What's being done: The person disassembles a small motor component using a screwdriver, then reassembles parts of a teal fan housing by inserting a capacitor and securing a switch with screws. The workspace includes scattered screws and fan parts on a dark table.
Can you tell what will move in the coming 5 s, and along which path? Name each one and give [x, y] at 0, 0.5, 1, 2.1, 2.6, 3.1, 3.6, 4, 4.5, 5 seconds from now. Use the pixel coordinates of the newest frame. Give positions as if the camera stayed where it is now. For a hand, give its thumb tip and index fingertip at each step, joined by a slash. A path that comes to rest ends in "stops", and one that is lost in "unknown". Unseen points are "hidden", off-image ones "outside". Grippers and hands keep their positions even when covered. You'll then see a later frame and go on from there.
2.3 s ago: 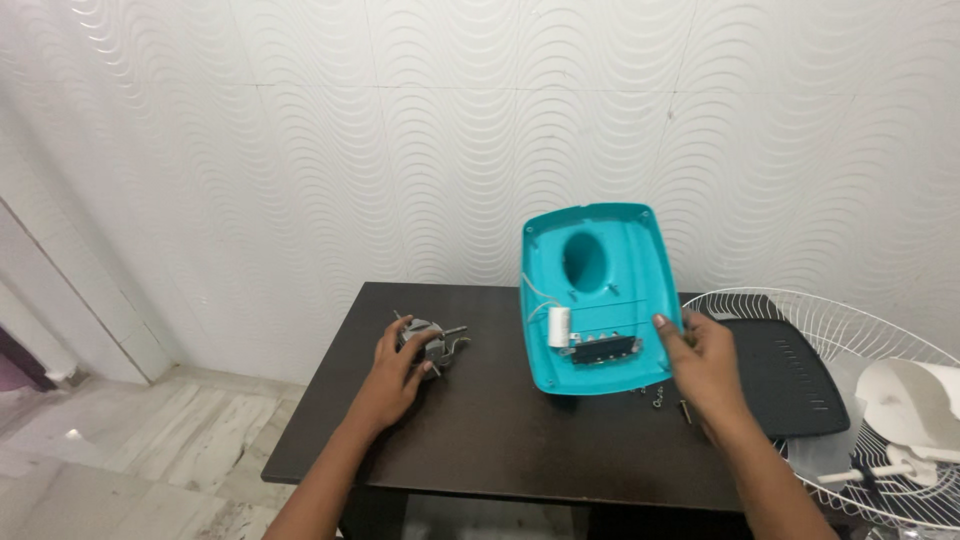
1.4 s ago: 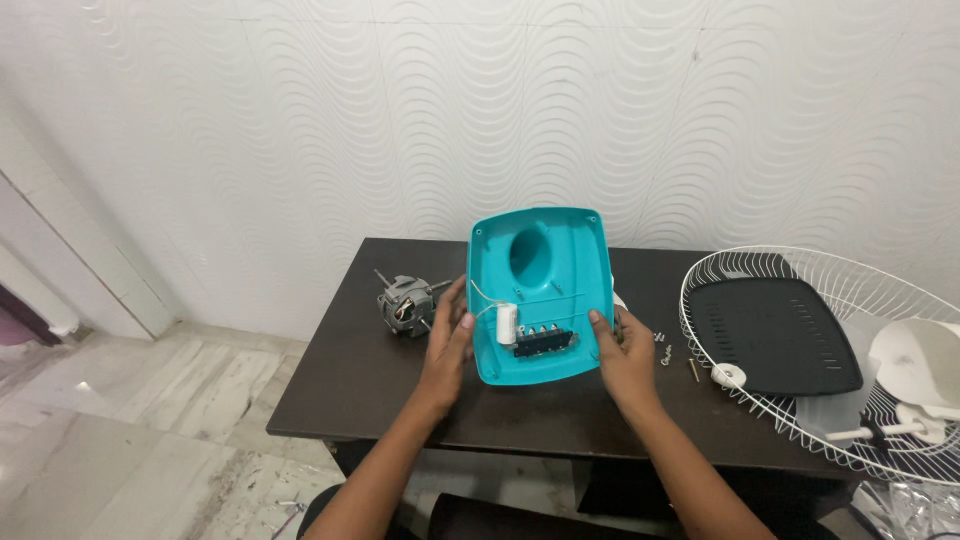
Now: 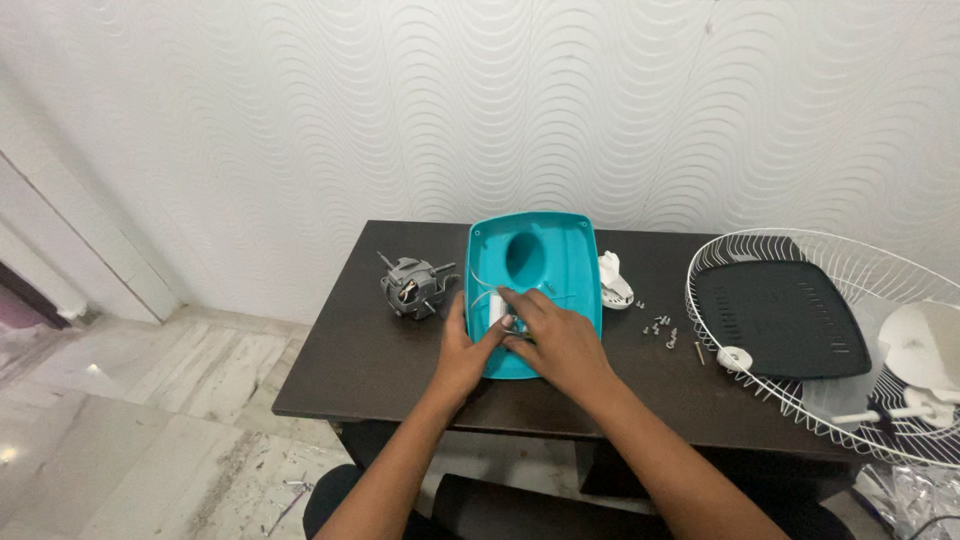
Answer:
white capacitor with wires: [497, 307] [497, 311] [499, 317] [526, 275] [527, 274] [526, 280] [529, 270] stops
left hand: [508, 318]/[492, 295] [503, 311]/[493, 291] [477, 302]/[491, 295] [473, 300]/[475, 288] [473, 304]/[480, 293] [471, 306]/[488, 297] [468, 304]/[476, 288] [467, 302]/[468, 290] [531, 349]/[481, 279] [527, 343]/[478, 276]
right hand: [505, 342]/[500, 291] [507, 330]/[511, 306] [494, 329]/[504, 302] [534, 279]/[540, 263] [537, 274]/[546, 266] [542, 271]/[557, 267] [536, 357]/[541, 331] [534, 353]/[535, 328] [541, 343]/[566, 312] [554, 336]/[562, 313]

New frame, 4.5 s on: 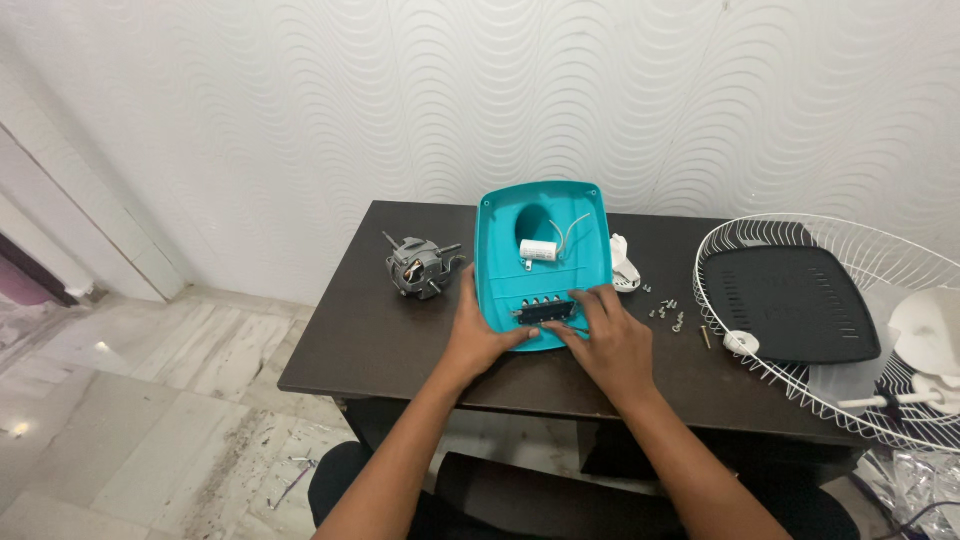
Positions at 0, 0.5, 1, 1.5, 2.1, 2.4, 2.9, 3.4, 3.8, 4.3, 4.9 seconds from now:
left hand: [537, 332]/[488, 262] [533, 326]/[485, 258] [534, 327]/[488, 261] [533, 327]/[491, 261] [521, 307]/[489, 262] [521, 308]/[492, 266] [522, 302]/[490, 260] [516, 306]/[495, 271] [505, 312]/[476, 258] [523, 323]/[522, 300] [533, 332]/[524, 300]
right hand: [548, 326]/[574, 296] [561, 319]/[570, 296] [562, 318]/[570, 292] [563, 319]/[573, 297] [562, 320]/[574, 296] [562, 321]/[576, 304] [563, 316]/[579, 300] stops

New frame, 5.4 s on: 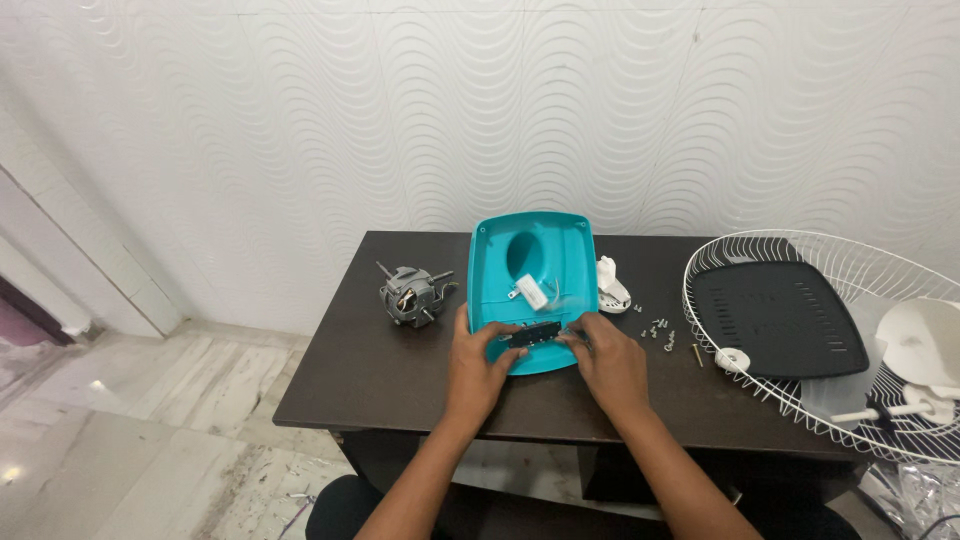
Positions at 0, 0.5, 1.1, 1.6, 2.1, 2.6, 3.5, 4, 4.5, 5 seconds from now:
white capacitor with wires: [531, 293] [531, 293] [527, 314] [553, 287] [758, 307] [728, 315] [732, 326] stops
left hand: [525, 356]/[515, 332] [524, 353]/[514, 328] [522, 358]/[515, 331] [519, 357]/[514, 331] [520, 356]/[513, 329] [514, 354]/[512, 327] [516, 353]/[509, 325] [508, 354]/[504, 327] [494, 348]/[495, 330] [494, 349]/[497, 337]
right hand: [560, 336]/[577, 330] [566, 338]/[569, 321] [534, 330]/[532, 302] [573, 309]/[559, 282] [757, 318]/[772, 314] [714, 308]/[724, 295] [553, 354]/[554, 322] [557, 342]/[565, 308] [570, 338]/[569, 317] [565, 338]/[565, 326]

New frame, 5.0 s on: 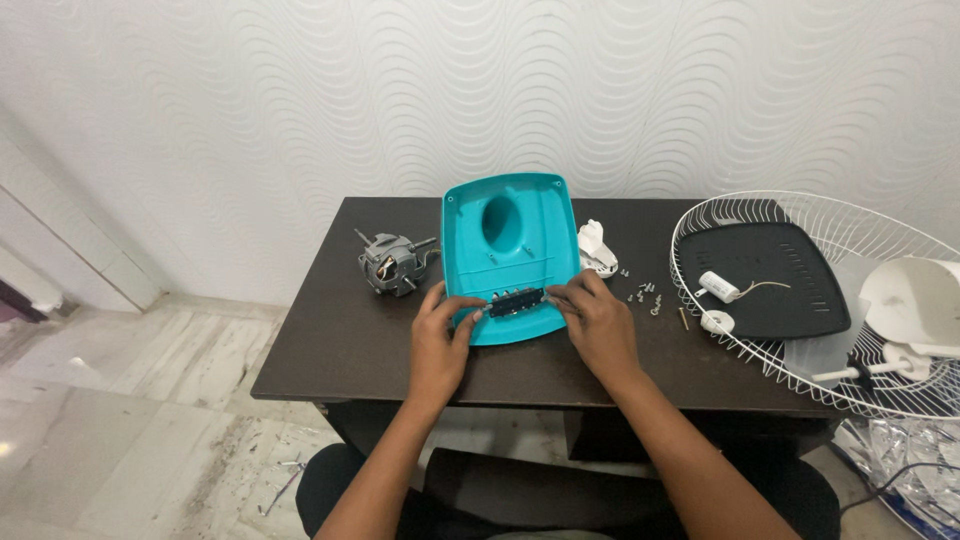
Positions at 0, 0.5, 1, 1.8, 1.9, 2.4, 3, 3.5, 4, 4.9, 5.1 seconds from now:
small yellow-handled screwdriver: hidden hidden hidden hidden hidden hidden [689, 281] [653, 270] [643, 270] [632, 251] [638, 255]
left hand: [478, 316]/[481, 304] [479, 316]/[482, 305] [479, 319]/[482, 307] [480, 315]/[491, 299] [478, 315]/[492, 297] [490, 316]/[489, 292] [497, 325]/[485, 288] stops
right hand: [550, 305]/[550, 292] [554, 304]/[551, 293] [556, 309]/[555, 296] [558, 305]/[556, 295] [557, 305]/[558, 296] [569, 302]/[572, 282] [675, 291]/[680, 283] [657, 283]/[653, 268] [651, 281]/[641, 265] [631, 265]/[636, 259] [620, 270]/[622, 257]

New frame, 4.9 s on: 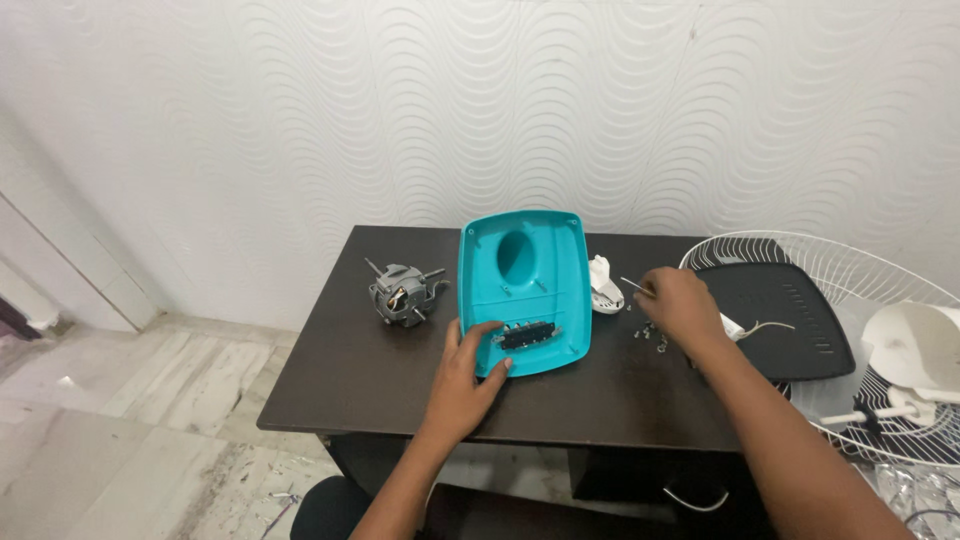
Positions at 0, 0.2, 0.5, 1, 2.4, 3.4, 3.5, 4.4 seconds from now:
black push-button switch: [526, 334] [527, 334] [522, 337] [545, 332] stops
small yellow-handled screwdriver: [641, 287] [648, 291] [635, 338] [622, 348] [594, 350] stops
small metal screw: hidden [626, 296] [595, 330] [585, 338] [558, 331] stops
left hand: [507, 364]/[497, 325] [504, 361]/[497, 325] [506, 367]/[489, 322] [529, 351]/[537, 328] [540, 343]/[547, 323] stops
right hand: [640, 300]/[645, 294] [630, 305]/[632, 292] [605, 337]/[598, 327] [585, 341]/[587, 334] [565, 337]/[564, 327] stops

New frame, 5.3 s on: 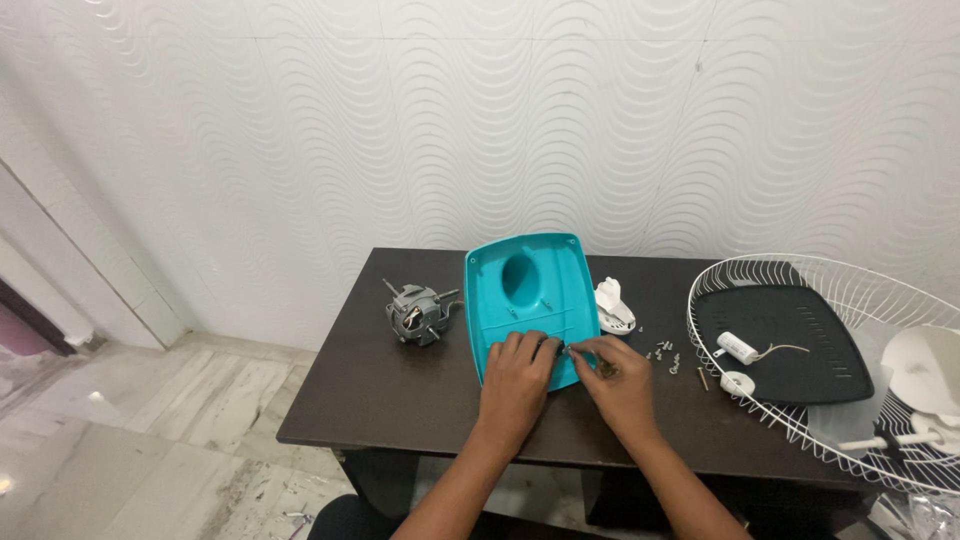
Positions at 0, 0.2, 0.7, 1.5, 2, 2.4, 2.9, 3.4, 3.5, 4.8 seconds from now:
left hand: [548, 362]/[554, 342] [550, 363]/[556, 342] [507, 339]/[513, 320] [535, 355]/[526, 338] [539, 360]/[529, 337] [545, 369]/[529, 340] stops
right hand: [574, 359]/[575, 349] [574, 358]/[575, 348] [576, 360]/[575, 349] [576, 352]/[579, 343] [579, 353]/[580, 342] [579, 353]/[581, 342] [579, 351]/[585, 344] [580, 353]/[585, 346] [580, 352]/[585, 345] [610, 372]/[603, 352]

